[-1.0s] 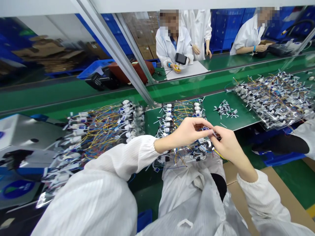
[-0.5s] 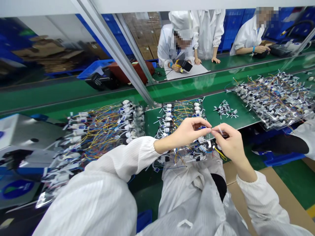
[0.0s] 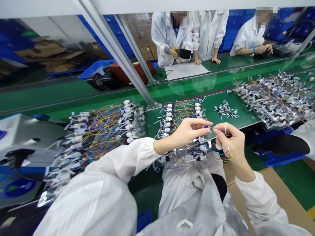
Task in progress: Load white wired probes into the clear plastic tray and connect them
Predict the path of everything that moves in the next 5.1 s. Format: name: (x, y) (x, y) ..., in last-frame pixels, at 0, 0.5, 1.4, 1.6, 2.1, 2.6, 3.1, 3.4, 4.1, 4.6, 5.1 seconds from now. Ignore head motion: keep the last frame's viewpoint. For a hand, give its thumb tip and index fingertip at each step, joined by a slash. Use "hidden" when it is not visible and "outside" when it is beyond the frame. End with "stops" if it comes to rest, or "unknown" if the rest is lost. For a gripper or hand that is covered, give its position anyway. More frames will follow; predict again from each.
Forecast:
white probe with yellow and blue wires: (220, 143) (215, 140) (217, 140) (216, 141) (216, 143) (214, 143) stops
left hand: (213, 131)/(214, 126) (212, 131)/(213, 132) (210, 129)/(210, 125) (210, 131)/(208, 125) (210, 132)/(208, 127) (210, 132)/(208, 128) (210, 131)/(207, 127) (210, 132)/(207, 127) (209, 132)/(207, 129) (210, 133)/(208, 129) (210, 135)/(210, 132)
right hand: (215, 129)/(215, 131) (209, 133)/(208, 137) (213, 129)/(211, 127) (212, 128)/(211, 128) (213, 129)/(211, 129) (211, 129)/(209, 129) (213, 127)/(212, 128) (212, 128)/(211, 130) (211, 129)/(209, 131) (212, 130)/(210, 132) (210, 134)/(208, 134)

